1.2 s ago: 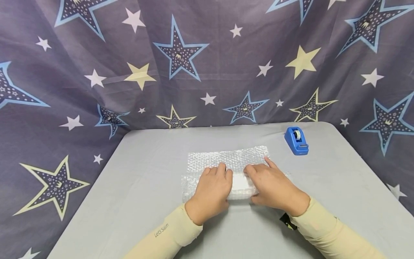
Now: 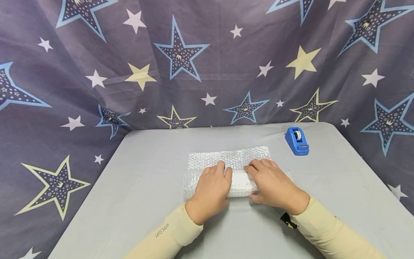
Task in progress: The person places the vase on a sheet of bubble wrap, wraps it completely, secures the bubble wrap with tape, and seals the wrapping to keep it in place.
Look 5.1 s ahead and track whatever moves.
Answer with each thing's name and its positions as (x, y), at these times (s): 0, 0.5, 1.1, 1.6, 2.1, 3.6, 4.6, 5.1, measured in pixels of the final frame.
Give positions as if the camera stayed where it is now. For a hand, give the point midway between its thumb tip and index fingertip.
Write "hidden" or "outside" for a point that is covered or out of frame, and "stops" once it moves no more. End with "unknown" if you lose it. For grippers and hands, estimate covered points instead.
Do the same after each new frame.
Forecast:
white vase in bubble wrap: (237, 182) (238, 181) (237, 180) (238, 180) (237, 179) (236, 175) stops
left hand: (220, 183) (220, 182) (220, 183) (220, 183) (219, 180) (219, 173) (220, 171) (223, 171)
right hand: (243, 181) (242, 181) (242, 178) (243, 178) (243, 179) (239, 175) stops

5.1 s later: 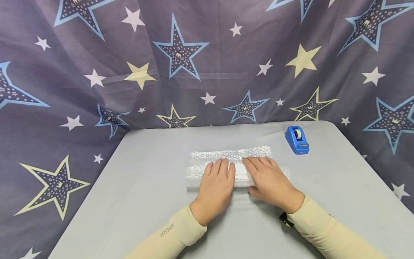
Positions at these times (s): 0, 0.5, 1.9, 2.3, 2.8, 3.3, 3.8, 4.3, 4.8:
left hand: (224, 172) (224, 170) (223, 164) (222, 165) (223, 164) (221, 168) (222, 175) (222, 176) (221, 180)

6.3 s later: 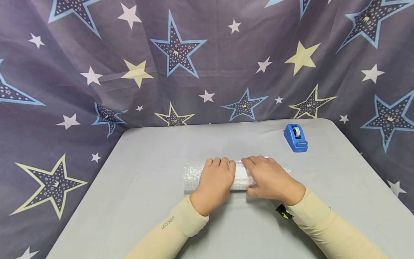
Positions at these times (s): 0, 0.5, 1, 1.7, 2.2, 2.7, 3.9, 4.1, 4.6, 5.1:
left hand: (221, 174) (223, 176) (223, 174) (223, 171) (221, 170) (219, 166) (218, 165) (218, 170) (220, 181) (221, 178)

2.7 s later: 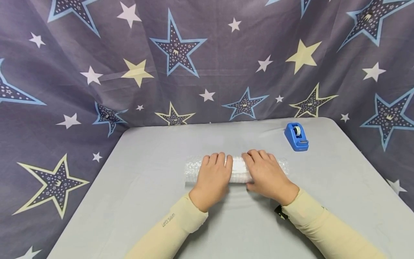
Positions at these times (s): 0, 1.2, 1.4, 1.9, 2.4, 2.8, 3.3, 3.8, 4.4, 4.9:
white vase in bubble wrap: (237, 170) (238, 171) (238, 173) (238, 179) (239, 178) (239, 177) (238, 177) (238, 175) stops
left hand: (220, 166) (218, 164) (218, 169) (220, 180) (221, 177) (222, 173) stops
right hand: (239, 169) (241, 169) (242, 172) (244, 179) (243, 177) (243, 176) (241, 174) stops

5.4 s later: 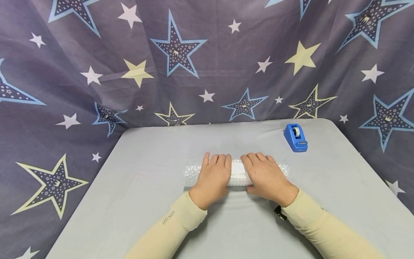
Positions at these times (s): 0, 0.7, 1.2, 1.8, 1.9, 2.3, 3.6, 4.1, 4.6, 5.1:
white vase in bubble wrap: (237, 173) (237, 172) (237, 176) (238, 182) (238, 182) (238, 181) (237, 177) stops
left hand: (222, 171) (218, 167) (217, 174) (219, 184) (219, 183) (221, 183) (221, 175) stops
right hand: (239, 172) (239, 171) (240, 175) (242, 181) (241, 180) (241, 179) (241, 174) stops

